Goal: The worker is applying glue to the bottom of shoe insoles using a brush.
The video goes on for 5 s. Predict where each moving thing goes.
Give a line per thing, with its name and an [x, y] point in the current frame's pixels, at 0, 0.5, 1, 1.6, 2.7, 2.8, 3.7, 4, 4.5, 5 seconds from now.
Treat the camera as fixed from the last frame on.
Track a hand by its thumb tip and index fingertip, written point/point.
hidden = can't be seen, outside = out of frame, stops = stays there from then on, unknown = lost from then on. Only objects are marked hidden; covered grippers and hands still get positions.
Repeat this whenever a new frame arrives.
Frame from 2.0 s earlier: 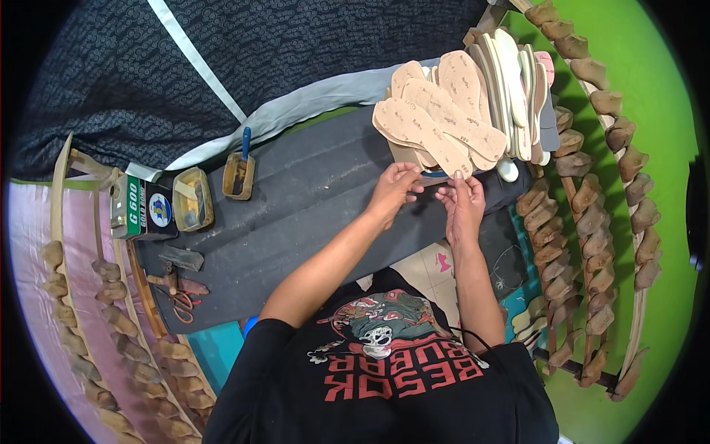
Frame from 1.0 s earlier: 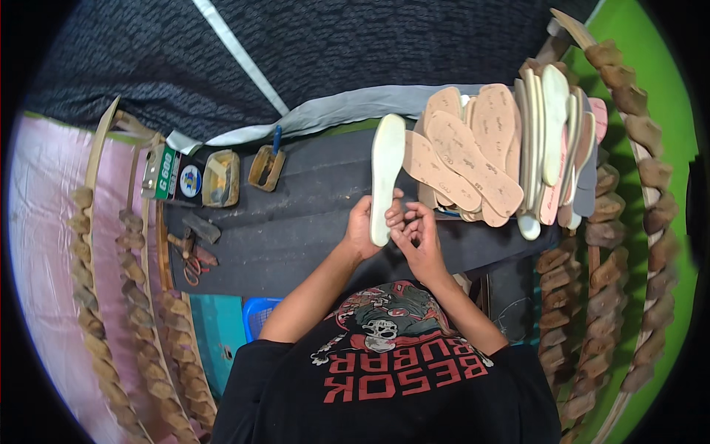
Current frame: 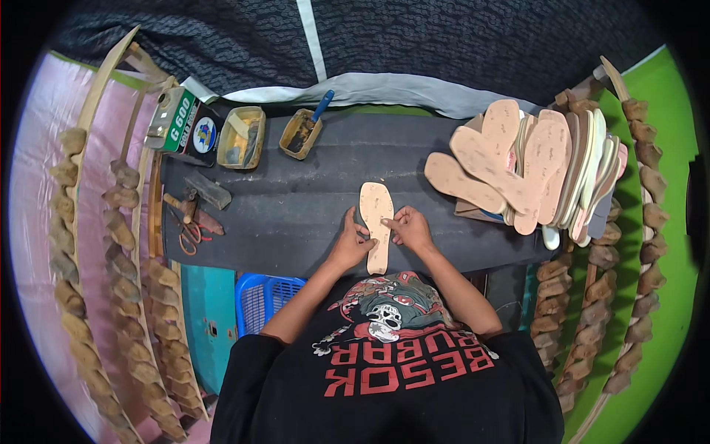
tan insole with white backing: [377, 225] [379, 226] [379, 224] [379, 224] [377, 224] [374, 220] [315, 206] stops
left hand: [376, 243]/[352, 209] [371, 237]/[356, 204] [331, 220]/[334, 218] [293, 180]/[293, 173] [352, 215]/[355, 209] [351, 209]/[361, 212] [311, 216]/[328, 211] stops
right hand: [389, 226]/[396, 220] [391, 225]/[398, 221] [378, 177]/[381, 174] [327, 109]/[333, 103] [378, 199]/[386, 181] [373, 189]/[373, 185] [331, 116]/[340, 109] [331, 111]/[332, 112] [328, 107]/[327, 109] [310, 113]/[311, 108]

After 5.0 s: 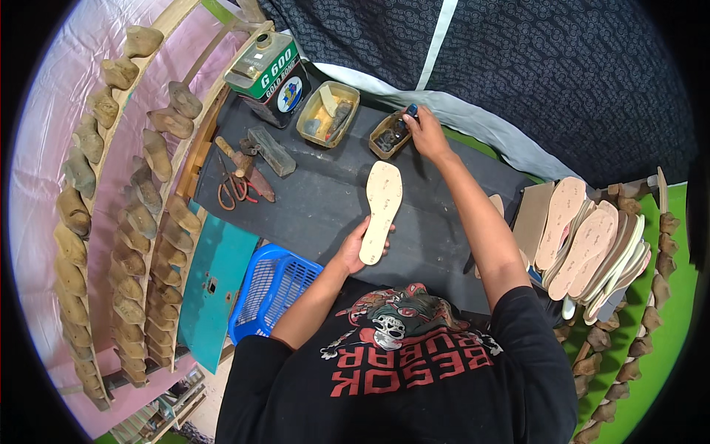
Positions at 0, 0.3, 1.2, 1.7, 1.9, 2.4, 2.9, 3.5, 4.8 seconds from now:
tan insole with white backing: [382, 211] [379, 207] [378, 203] [379, 203] [383, 202] [394, 209] [392, 205] [394, 196] [394, 194]
blue-handled glue brush: [406, 119] [403, 122] [414, 116] [423, 115] [422, 126] [410, 149] [412, 148] [411, 171] [403, 209]
left hand: [368, 218]/[386, 217] [367, 216]/[385, 215] [367, 210]/[386, 212] [367, 210]/[386, 209] [370, 208]/[385, 200] [379, 211]/[393, 196] [377, 208]/[392, 192] [378, 202]/[393, 186] [378, 203]/[387, 185]
right hand: [405, 118]/[406, 113] [402, 124]/[407, 121] [410, 117]/[417, 119] [425, 109]/[423, 113] [421, 123]/[420, 126] [409, 154]/[413, 143] [408, 156]/[414, 152] [407, 179]/[410, 171] [403, 221]/[403, 204]

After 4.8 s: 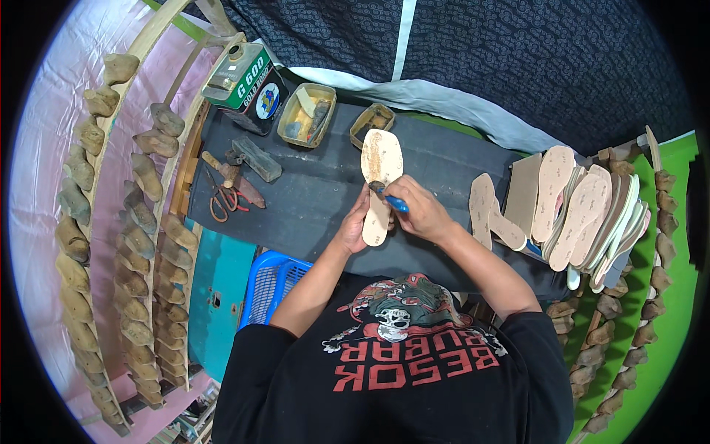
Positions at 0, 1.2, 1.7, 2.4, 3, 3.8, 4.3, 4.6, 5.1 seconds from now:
tan insole with white backing: [379, 184] [391, 195] [392, 192] [381, 194] [373, 193] [364, 165] [368, 142] [377, 149] [376, 151]
blue-handled glue brush: [389, 198] [427, 160] [430, 172] [389, 167] [401, 105] [391, 111] [382, 202] [397, 161] [394, 191]
left hand: [366, 196]/[373, 177] [377, 205]/[387, 184] [378, 202]/[390, 182] [368, 204]/[379, 184] [361, 206]/[373, 189] [351, 174]/[364, 159] [356, 154]/[373, 141] [359, 162]/[382, 156] [363, 163]/[383, 154]
right hand: [391, 210]/[388, 192] [423, 166]/[431, 157] [426, 175]/[434, 166] [391, 176]/[391, 163] [397, 105]/[399, 107] [391, 114]/[396, 110] [392, 210]/[382, 196] [394, 167]/[398, 155] [404, 199]/[393, 183]

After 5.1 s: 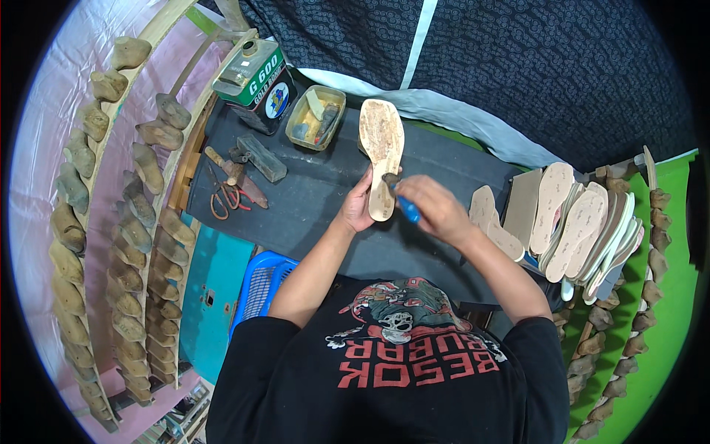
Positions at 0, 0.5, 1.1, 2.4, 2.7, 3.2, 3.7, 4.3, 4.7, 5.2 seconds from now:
tan insole with white backing: [383, 158] [394, 157] [400, 160] [391, 155] [395, 158] [389, 154] [398, 159] [396, 163] [391, 157] [396, 165]
blue-handled glue brush: [402, 199] [420, 175] [412, 209] [402, 229] [429, 159] [427, 183] [414, 200] [427, 179] [406, 227] [424, 186]
left hand: [370, 169]/[389, 162] [378, 170]/[396, 162] [382, 171]/[407, 168] [376, 166]/[401, 160] [379, 171]/[402, 165] [372, 166]/[397, 158] [381, 171]/[402, 164] [382, 176]/[397, 166] [375, 168]/[403, 161] [379, 178]/[400, 175]
right hand: [411, 207]/[402, 191] [419, 182]/[423, 169] [412, 214]/[413, 200] [403, 240]/[399, 225] [431, 158]/[430, 151] [431, 186]/[432, 178] [422, 210]/[415, 190] [424, 185]/[428, 173] [401, 235]/[405, 220] [417, 193]/[423, 179]

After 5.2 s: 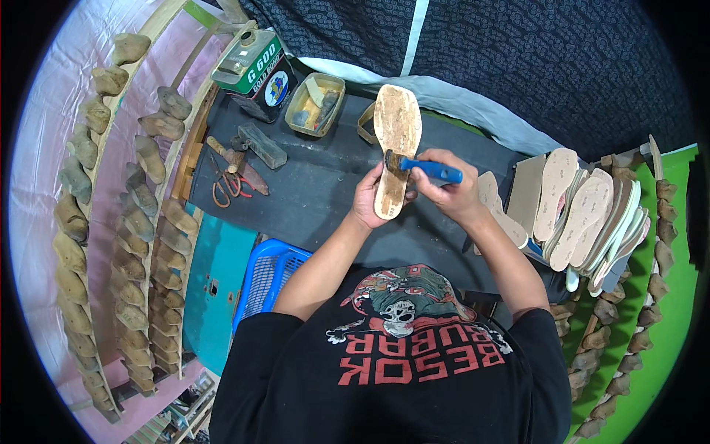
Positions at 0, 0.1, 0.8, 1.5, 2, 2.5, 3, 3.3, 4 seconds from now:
tan insole with white backing: [396, 149] [395, 148] [389, 141] [385, 146] [359, 154] [345, 156] [361, 129] [364, 118] [368, 122]
blue-handled glue brush: [423, 168] [413, 184] [421, 185] [404, 226] [410, 123] [389, 118] [411, 146] [420, 164] [402, 159]
left hand: [379, 162]/[400, 159] [379, 161]/[403, 157] [373, 152]/[403, 148] [373, 156]/[403, 154] [349, 164]/[372, 153] [335, 167]/[355, 156] [352, 140]/[364, 126] [356, 129]/[367, 114] [358, 134]/[370, 117]
right hand: [416, 175]/[421, 161] [408, 187]/[411, 172] [416, 190]/[419, 179] [404, 237]/[400, 226] [407, 125]/[411, 121] [384, 119]/[392, 119] [410, 142]/[411, 140] [415, 164]/[418, 161] [398, 164]/[401, 154]

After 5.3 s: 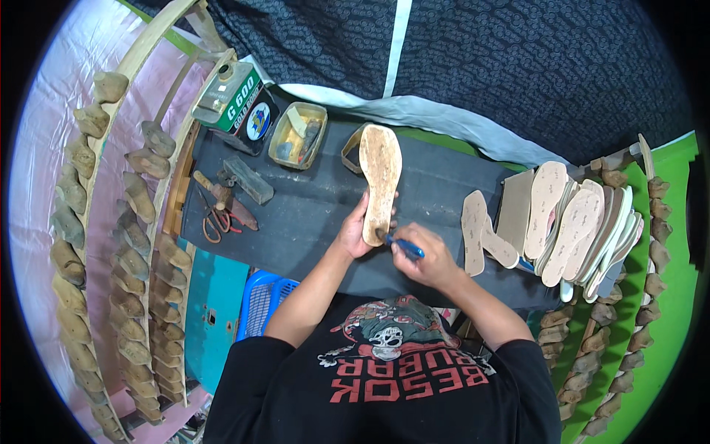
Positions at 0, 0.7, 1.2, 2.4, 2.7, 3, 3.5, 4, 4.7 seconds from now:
tan insole with white backing: [380, 183] [404, 221] [407, 222] [390, 211] [364, 199] [370, 201] [375, 198] stops
blue-handled glue brush: [399, 243] [466, 195] [461, 205] [420, 190] [403, 171] [406, 148] [394, 168] [388, 175] [399, 154]
left hand: [362, 193]/[387, 187] [385, 231]/[402, 221] [387, 230]/[404, 222] [370, 221]/[389, 212] [345, 209]/[363, 201] [348, 214]/[369, 203] [359, 210]/[369, 188] [362, 208]/[371, 185] [356, 204]/[367, 181]
right hand: [396, 250]/[399, 239] [462, 194]/[464, 193] [456, 205]/[463, 200] [417, 196]/[420, 186] [400, 174]/[403, 166] [403, 148]/[409, 141] [384, 171]/[391, 166] [380, 180]/[386, 170] [393, 152]/[397, 151]

